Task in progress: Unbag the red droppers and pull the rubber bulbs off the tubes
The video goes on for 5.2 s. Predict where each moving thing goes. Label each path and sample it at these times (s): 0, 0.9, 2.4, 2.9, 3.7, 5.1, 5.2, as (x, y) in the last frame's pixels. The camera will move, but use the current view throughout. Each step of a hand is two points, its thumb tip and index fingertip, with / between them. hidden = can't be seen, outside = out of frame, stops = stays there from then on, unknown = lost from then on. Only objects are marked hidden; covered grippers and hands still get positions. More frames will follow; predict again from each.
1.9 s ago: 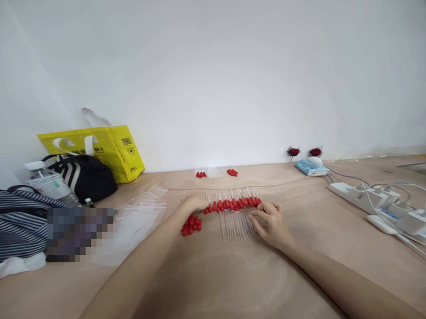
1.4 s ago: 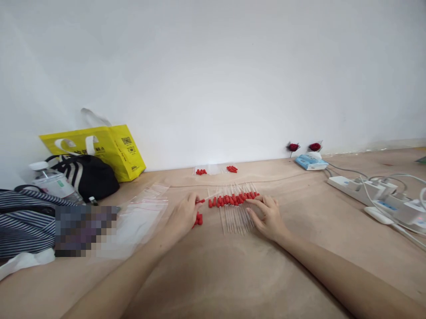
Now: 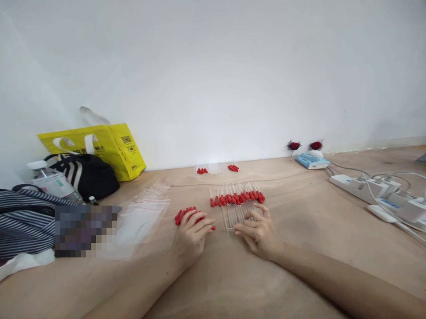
red rubber bulb: (212, 229) (188, 205) stops
clear glass dropper tube: (231, 229) (225, 213) hidden hidden hidden hidden hidden
red rubber bulb: (212, 203) (212, 203) (210, 216) (219, 228) (223, 234) hidden hidden
clear glass dropper tube: (211, 191) (211, 191) (224, 215) (230, 228) (230, 234) hidden hidden
left hand: (210, 228)/(218, 229) (190, 201)/(186, 205) (210, 217)/(211, 219) (220, 230)/(222, 227) (219, 233)/(224, 236) (215, 197)/(209, 201) (213, 194)/(208, 199)
right hand: (239, 229)/(233, 229) (231, 212)/(230, 218) (250, 211)/(250, 194) (232, 232)/(225, 227) (236, 234)/(226, 234) (261, 210)/(255, 212) (260, 208)/(255, 208)

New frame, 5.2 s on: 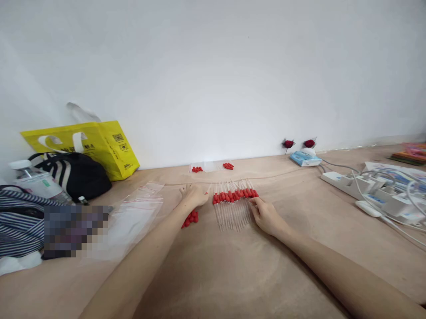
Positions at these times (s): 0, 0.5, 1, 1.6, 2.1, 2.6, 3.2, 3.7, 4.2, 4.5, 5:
red rubber bulb: hidden (208, 225) (213, 226) (213, 229) (214, 230) (213, 230) (170, 195) (171, 208) (171, 208) hidden hidden
clear glass dropper tube: (209, 188) (224, 221) (221, 226) (221, 230) (221, 230) (222, 229) (223, 212) (209, 211) hidden hidden hidden
left hand: (207, 193)/(202, 198) (206, 226)/(204, 229) (211, 228)/(216, 222) (208, 228)/(214, 230) (208, 228)/(212, 232) (206, 227)/(210, 230) (172, 199)/(171, 192) (170, 203)/(171, 210) (172, 200)/(172, 201) (210, 194)/(206, 199) (215, 189)/(211, 194)
right hand: (253, 206)/(249, 206) (228, 224)/(224, 209) (223, 226)/(217, 224) (226, 228)/(220, 228) (228, 228)/(221, 228) (232, 226)/(224, 226) (230, 212)/(225, 211) (207, 224)/(210, 225) (204, 228)/(212, 226) (225, 226)/(232, 229) (254, 204)/(254, 209)

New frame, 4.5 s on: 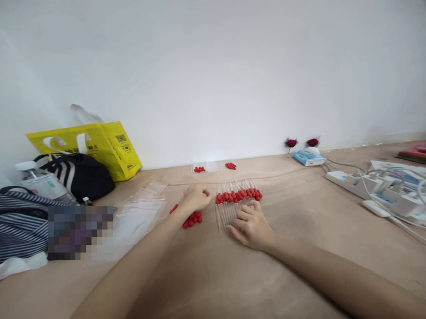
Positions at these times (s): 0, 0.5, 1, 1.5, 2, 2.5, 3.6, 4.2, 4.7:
red rubber bulb: (218, 201) (218, 201) (214, 222) (217, 225) (217, 226) (207, 224) (179, 200) hidden hidden
clear glass dropper tube: hidden hidden (226, 219) (226, 224) (225, 227) (232, 224) (214, 211) (210, 219) (210, 219)
left hand: (213, 194)/(209, 199) (218, 189)/(214, 194) (213, 224)/(212, 226) (217, 227)/(221, 218) (218, 227)/(221, 220) (206, 225)/(210, 228) (189, 196)/(185, 203) (221, 194)/(214, 199) unknown
right hand: (229, 226)/(237, 229) (259, 204)/(258, 209) (233, 226)/(228, 215) (231, 223)/(229, 224) (228, 226)/(223, 224) (239, 222)/(232, 223) (216, 220)/(219, 222) (216, 224)/(219, 220) (249, 209)/(247, 200)

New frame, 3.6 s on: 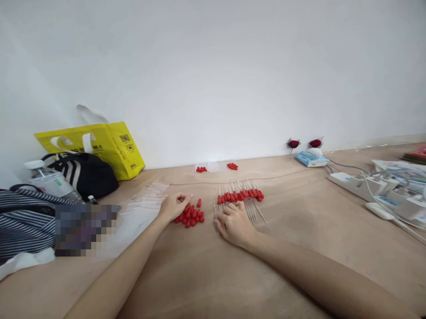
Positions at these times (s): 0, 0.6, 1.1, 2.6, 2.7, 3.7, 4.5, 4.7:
clear glass dropper tube: (216, 211) (212, 219) (212, 219) hidden hidden hidden hidden hidden
red rubber bulb: (220, 201) (220, 201) hidden (218, 229) (212, 227) (175, 208) hidden hidden
clear glass dropper tube: hidden hidden hidden (226, 229) (230, 224) (215, 213) hidden hidden
left hand: (191, 196)/(187, 203) (222, 194)/(216, 199) unknown
right hand: (218, 220)/(221, 222) (218, 224)/(221, 220) (251, 210)/(248, 200) (236, 226)/(230, 227) (238, 224)/(232, 225) (209, 226)/(215, 224) (250, 223)/(248, 211) (259, 235)/(255, 204)

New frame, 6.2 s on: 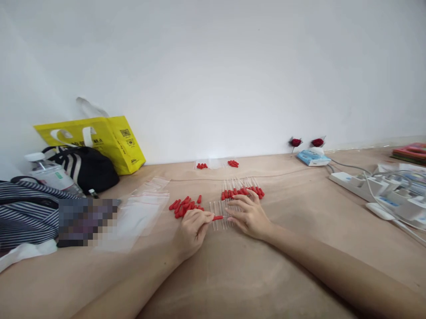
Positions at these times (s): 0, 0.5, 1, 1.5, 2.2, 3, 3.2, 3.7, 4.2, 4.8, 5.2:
red rubber bulb: (218, 218) (218, 219) (217, 221) (217, 227) (172, 195) (173, 202) hidden hidden hidden hidden hidden
clear glass dropper tube: (228, 216) (228, 217) (225, 222) (224, 227) (221, 208) hidden hidden hidden hidden hidden hidden
red rubber bulb: hidden hidden hidden hidden hidden (223, 196) (223, 196) (223, 195) (210, 193) (214, 222) (216, 224)
clear glass dropper tube: hidden hidden hidden hidden hidden hidden hidden hidden (219, 186) (222, 223) (224, 225)
left hand: (209, 221)/(213, 223) (210, 222)/(214, 223) (216, 223)/(221, 220) (209, 224)/(214, 227) (172, 198)/(170, 196) (170, 196)/(171, 196) (191, 196)/(190, 197) (226, 191)/(222, 192) (207, 194)/(207, 196) (214, 224)/(216, 221) (215, 225)/(221, 222)
right hand: (230, 219)/(226, 213) (231, 219)/(229, 220) (233, 221)/(222, 219) (240, 221)/(226, 220) (225, 208)/(222, 211) (223, 214)/(226, 213) (255, 203)/(256, 207) (263, 200)/(264, 206) (262, 199)/(260, 197) (226, 223)/(220, 219) (226, 226)/(217, 221)

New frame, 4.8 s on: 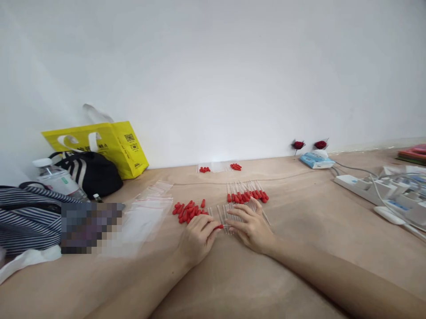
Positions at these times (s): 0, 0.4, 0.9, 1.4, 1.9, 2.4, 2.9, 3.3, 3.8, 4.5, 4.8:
red rubber bulb: (220, 227) (222, 229) (207, 221) (183, 197) (179, 208) (174, 207) stops
clear glass dropper tube: (228, 228) (229, 230) (240, 219) (229, 212) (217, 213) hidden hidden hidden hidden hidden hidden
red rubber bulb: (229, 198) (229, 198) (229, 198) (229, 198) (229, 198) (229, 198) (220, 206) (212, 213) (221, 224) (223, 230) (222, 231)
clear glass dropper tube: (228, 188) (228, 188) (228, 188) (228, 188) (228, 188) (228, 188) (227, 199) (226, 211) (231, 223) (231, 230) (230, 231)
left hand: (219, 229)/(221, 225) (220, 230)/(226, 226) (208, 225)/(213, 225) (181, 200)/(180, 193) (181, 199)/(181, 204) (216, 199)/(212, 202) (224, 192)/(223, 195) (210, 216)/(209, 221) (218, 228)/(218, 230) (220, 229)/(223, 232) (215, 227)/(219, 231)
right hand: (231, 227)/(225, 223) (231, 231)/(222, 226) (244, 223)/(237, 220) (233, 214)/(230, 217) (211, 229)/(215, 225) (245, 221)/(244, 221) (261, 207)/(262, 214) (257, 213)/(253, 197) (234, 226)/(230, 224) (241, 228)/(227, 227) (244, 227)/(231, 226)

